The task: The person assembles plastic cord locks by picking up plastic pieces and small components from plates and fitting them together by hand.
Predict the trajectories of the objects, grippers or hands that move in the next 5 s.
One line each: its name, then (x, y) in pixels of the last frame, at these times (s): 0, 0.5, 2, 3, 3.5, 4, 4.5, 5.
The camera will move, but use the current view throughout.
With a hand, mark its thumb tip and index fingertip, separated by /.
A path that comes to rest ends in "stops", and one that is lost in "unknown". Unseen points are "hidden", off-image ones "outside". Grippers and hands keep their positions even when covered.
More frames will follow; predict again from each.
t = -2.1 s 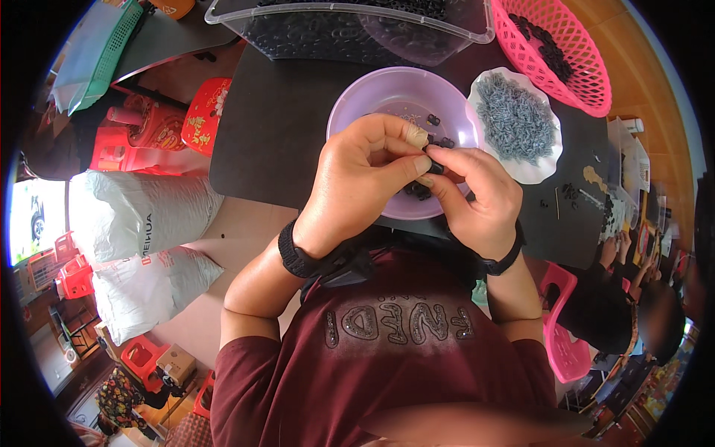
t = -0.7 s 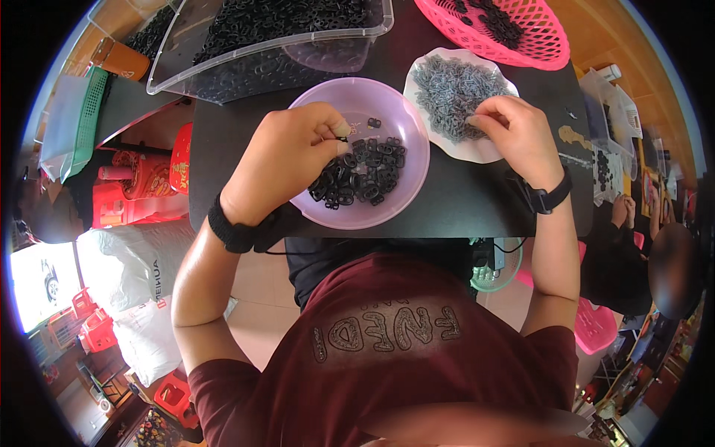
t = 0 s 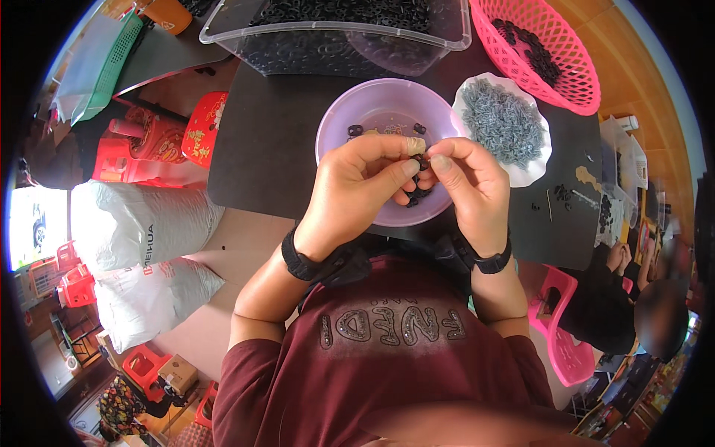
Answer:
black cord lock plunger: (421, 161) (419, 163) (459, 152) (473, 153) (464, 151) (454, 149) (451, 156) (456, 160)
left hand: (413, 166)/(418, 147) (407, 165)/(413, 149) (387, 170)/(400, 162) (404, 164)/(408, 151) (372, 154)/(381, 143) (388, 155)/(393, 146) (381, 156)/(382, 146) (412, 167)/(418, 150)
right hand: (440, 159)/(433, 150) (434, 160)/(427, 149) (462, 161)/(459, 141) (480, 153)/(465, 136) (453, 156)/(454, 142) (446, 159)/(446, 135) (447, 164)/(444, 148) (467, 161)/(450, 149)

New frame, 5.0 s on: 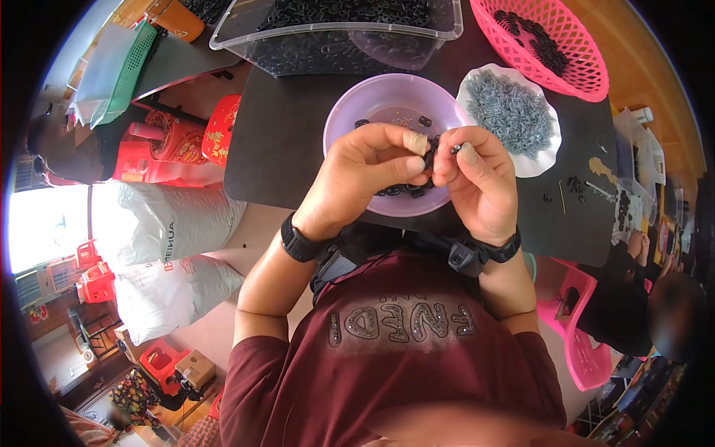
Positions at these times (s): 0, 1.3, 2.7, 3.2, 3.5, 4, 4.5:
black cord lock plunger: (457, 149) (415, 157) hidden hidden hidden hidden hidden
black cord lock housing: (428, 158) (413, 163) (423, 167) (430, 166) (474, 113) hidden hidden
left hand: (415, 158)/(422, 142) (403, 167)/(402, 156) (406, 165)/(403, 154) (411, 163)/(408, 152) (420, 129)/(422, 113) (420, 118)/(425, 111) (411, 121)/(418, 118)
right hand: (468, 149)/(450, 138) (426, 160)/(419, 146) (423, 180)/(420, 148) (430, 177)/(429, 154) (489, 122)/(490, 100) (548, 89)/(553, 68) (510, 142)/(509, 134)

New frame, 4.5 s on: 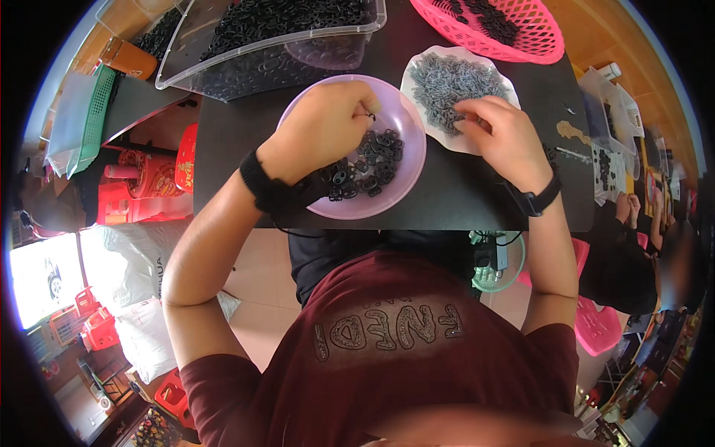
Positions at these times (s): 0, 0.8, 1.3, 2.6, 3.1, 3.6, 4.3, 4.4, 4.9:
black cord lock plunger: (371, 116) (382, 160) (369, 163) (357, 168) (405, 116) (425, 135) (378, 152) (375, 152) (368, 160)
small metal spring: hidden (401, 159) (374, 174) (375, 167) hidden hidden hidden hidden hidden
left hand: (360, 121)/(367, 117) (379, 169)/(383, 156) (357, 167)/(361, 150) (343, 167)/(348, 152) (345, 122)/(354, 100) (364, 176)/(367, 166) (366, 177)/(363, 158) (363, 176)/(358, 160) (358, 171)/(351, 162)
right hand: (466, 122)/(464, 114) (413, 159)/(413, 146) (389, 180)/(395, 167) (390, 174)/(384, 150) (409, 123)/(402, 96) (432, 139)/(421, 124) (387, 160)/(383, 147) (384, 160)/(379, 147) (376, 167)/(369, 150)

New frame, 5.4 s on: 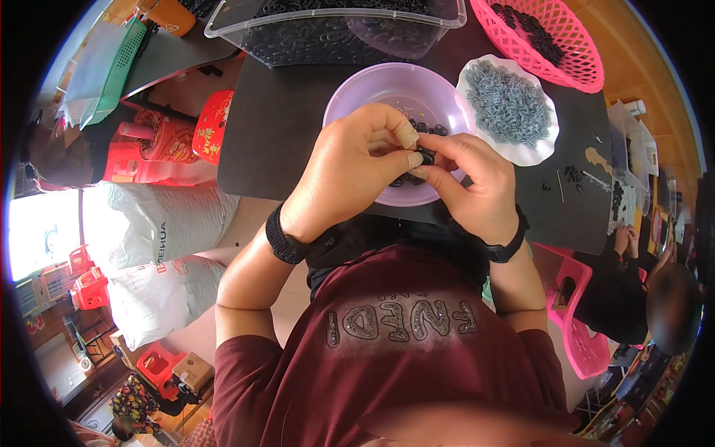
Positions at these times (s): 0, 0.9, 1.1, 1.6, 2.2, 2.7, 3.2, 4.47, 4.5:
black cord lock housing: (425, 156) (425, 161) (426, 162) (428, 153) (537, 56) (486, 98) (454, 181) hidden hidden
left hand: (415, 157)/(408, 142) (412, 157)/(404, 143) (415, 159)/(408, 145) (413, 148)/(405, 141) (363, 109)/(363, 95) (428, 111)/(427, 98) (437, 176)/(433, 151) (368, 102)/(361, 95) (368, 103)/(362, 96)
right hand: (422, 172)/(422, 138) (422, 174)/(424, 142) (419, 173)/(423, 148) (422, 166)/(426, 139) (526, 69)/(533, 50) (494, 110)/(497, 81) (455, 194)/(462, 165) (490, 98)/(488, 81) (479, 104)/(476, 88)

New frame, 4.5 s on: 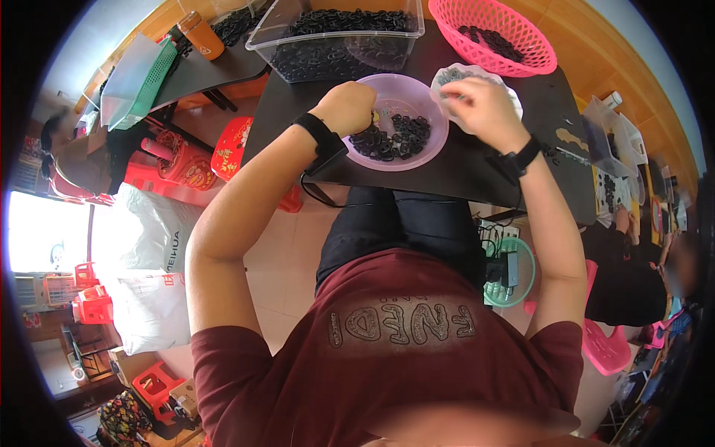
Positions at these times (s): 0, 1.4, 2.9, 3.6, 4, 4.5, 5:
black cord lock plunger: hidden hidden hidden hidden (419, 120) (406, 119) (402, 119)
small metal spring: hidden hidden hidden hidden (428, 115) (422, 117) (410, 121)
left hand: (367, 113)/(361, 108) (376, 107)/(373, 95) (400, 122)/(400, 112) (394, 123)/(396, 116) (416, 119)/(419, 117) (401, 120)/(407, 112) (395, 125)/(398, 110)
right hand: (452, 99)/(448, 88) (478, 89)/(476, 79) (419, 99)/(424, 97) (432, 110)/(428, 113) (438, 115)/(433, 111) (428, 121)/(425, 116) (413, 127)/(414, 122)

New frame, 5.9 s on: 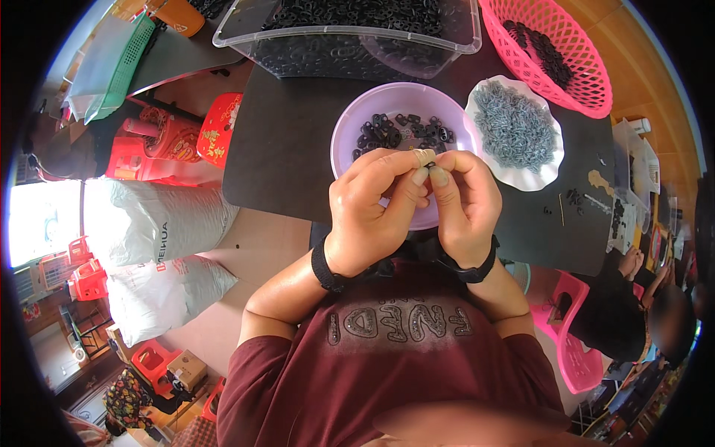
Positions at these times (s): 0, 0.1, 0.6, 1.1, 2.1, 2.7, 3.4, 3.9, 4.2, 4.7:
black cord lock plunger: (430, 165) (428, 164) (440, 203) (451, 194) (442, 186) (437, 172) (428, 177) hidden hidden hidden
left hand: (416, 172)/(423, 156) (415, 171)/(423, 155) (429, 184)/(432, 179) (367, 124)/(373, 117) (426, 187)/(426, 175) (415, 191)/(420, 165) (416, 191)/(413, 170) (416, 192)/(410, 176) stops
right hand: (434, 171)/(437, 168) (435, 172)/(436, 168) (448, 196)/(434, 185) (459, 191)/(447, 183) (455, 184)/(445, 173) (448, 174)/(438, 160) (439, 182)/(430, 169) stops

